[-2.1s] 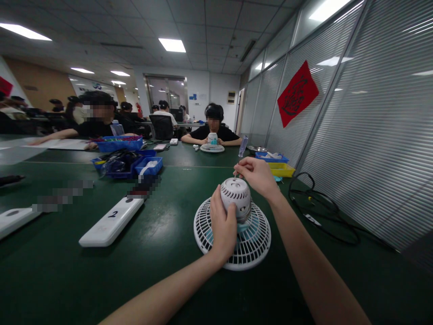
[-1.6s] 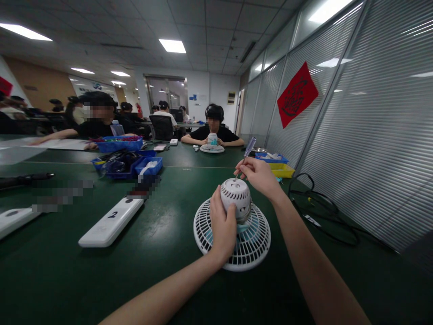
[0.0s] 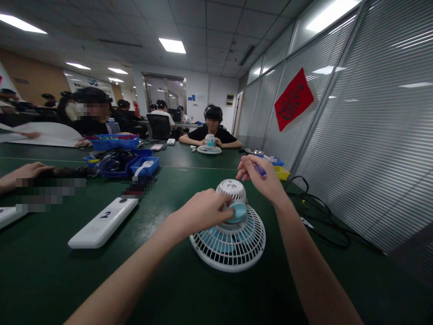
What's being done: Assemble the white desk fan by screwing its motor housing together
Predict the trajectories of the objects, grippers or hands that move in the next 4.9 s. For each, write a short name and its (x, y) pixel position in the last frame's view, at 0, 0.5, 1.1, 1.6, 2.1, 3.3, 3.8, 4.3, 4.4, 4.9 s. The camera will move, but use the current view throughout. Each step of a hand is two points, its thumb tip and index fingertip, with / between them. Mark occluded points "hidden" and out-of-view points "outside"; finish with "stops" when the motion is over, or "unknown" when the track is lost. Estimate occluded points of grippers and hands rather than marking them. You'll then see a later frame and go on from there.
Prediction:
purple-handled screwdriver: (256, 167) (253, 172) (252, 171) (248, 174) stops
light blue round cap: (236, 212) (220, 172) (231, 169) (232, 184) stops
left hand: (232, 210)/(227, 217) (218, 176)/(214, 184) (220, 181)/(226, 179) (217, 184)/(224, 178) (217, 186)/(226, 181) (217, 187)/(224, 185) stops
right hand: (240, 156)/(239, 171) (228, 169)/(246, 174) (235, 170)/(248, 172) (235, 179)/(247, 179) (236, 180)/(247, 179) (232, 183)/(244, 183) stops

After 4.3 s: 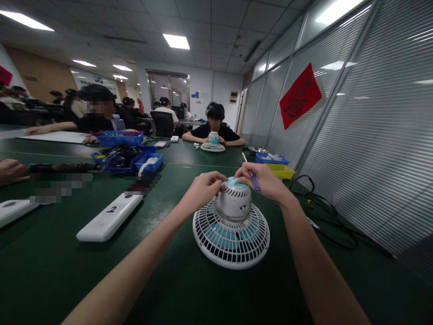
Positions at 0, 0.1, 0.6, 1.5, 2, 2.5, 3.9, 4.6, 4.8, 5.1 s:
white desk fan: (231, 224) (231, 224) (232, 224) (231, 223) (232, 223) (234, 223) (235, 224) (236, 224) (236, 224) (241, 223)
purple-handled screwdriver: (251, 173) (252, 173) (253, 174) (257, 175) (258, 175) (259, 174) (259, 174) (273, 165) (264, 193) (256, 274)
left hand: (220, 183)/(228, 183) (220, 183)/(228, 183) (218, 183)/(227, 184) (229, 188)/(229, 183) (231, 192)/(230, 181) (231, 192)/(230, 180) (231, 192)/(231, 180) (231, 191)/(227, 183) (230, 192)/(227, 184) (226, 187)/(224, 187)
right hand: (237, 180)/(251, 179) (237, 180)/(251, 179) (237, 180)/(251, 179) (237, 179)/(253, 179) (237, 178)/(256, 179) (237, 176)/(256, 177) (238, 177)/(256, 178) (250, 160)/(266, 168) (248, 186)/(256, 199) (241, 275)/(241, 272)

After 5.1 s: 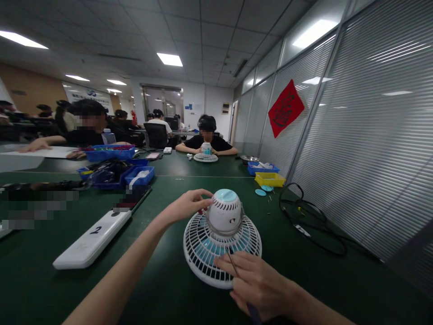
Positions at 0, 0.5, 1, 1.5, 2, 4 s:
white desk fan: (223, 239) (209, 159) stops
white desk fan: (206, 154) (206, 154) (206, 154) (206, 154) (197, 184) (220, 248)
purple-handled screwdriver: (245, 291) (234, 200) (232, 215) (232, 215) (232, 216) (247, 205)
left hand: (214, 201)/(213, 200) (189, 188)/(188, 190) (193, 216)/(191, 213) (195, 221)/(186, 227) (187, 199)/(183, 208) (179, 207)/(183, 212)
right hand: (229, 294)/(230, 290) (236, 200)/(231, 194) (234, 217)/(228, 217) (232, 216)/(228, 217) (232, 217)/(228, 217) (242, 200)/(243, 209)

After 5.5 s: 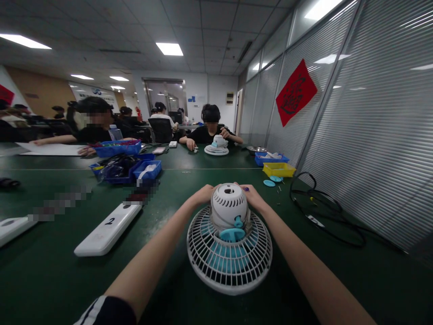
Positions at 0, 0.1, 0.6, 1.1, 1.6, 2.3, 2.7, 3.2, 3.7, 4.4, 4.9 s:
white desk fan: (229, 238) (229, 238) (229, 238) (229, 238) (229, 238) (229, 238) (229, 239) (228, 226) stops
purple-handled screwdriver: (246, 190) (245, 189) (246, 190) (259, 192) (244, 183) (250, 191) (253, 190) (256, 188) (260, 186) (259, 155) (254, 154)
small white plastic part: hidden hidden (228, 180) (223, 182) (204, 192) (202, 158) stops
small teal and white knob: hidden hidden hidden (246, 198) (215, 170) stops
left hand: (225, 191)/(216, 200) (228, 191)/(218, 199) (231, 191)/(228, 191) (227, 188)/(224, 193) (207, 185)/(206, 187) (203, 183)/(202, 184) (211, 207)/(206, 208) (216, 196)/(212, 196) (217, 186)/(215, 189) (219, 187)/(220, 182) (235, 203)/(219, 183)
right hand: (232, 184)/(238, 197) (231, 185)/(238, 197) (231, 191)/(232, 194) (244, 193)/(247, 199) (232, 180)/(231, 179) (242, 192)/(238, 194) (242, 202)/(242, 204) (249, 195)/(252, 200) (252, 186)/(254, 191) (244, 149)/(240, 158) (238, 161)/(236, 168)

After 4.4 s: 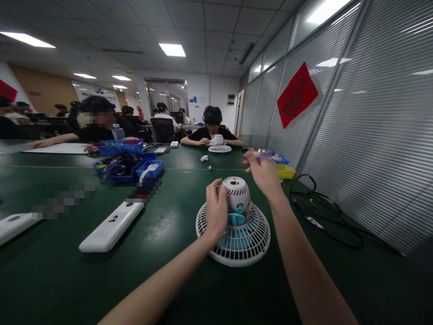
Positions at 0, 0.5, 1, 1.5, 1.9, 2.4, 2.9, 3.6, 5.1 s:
purple-handled screwdriver: (260, 156) (256, 155) (248, 157) (246, 157) (243, 156) (241, 156) (244, 156) stops
left hand: (222, 187)/(222, 182) (237, 202)/(221, 183) (240, 207)/(221, 185) stops
right hand: (247, 150)/(242, 159) (241, 162)/(238, 169) (236, 166)/(235, 173) (235, 167)/(234, 173) (235, 167)/(232, 172) (234, 167)/(234, 170) (235, 165)/(236, 171) (238, 166)/(234, 167) (235, 164)/(238, 168)

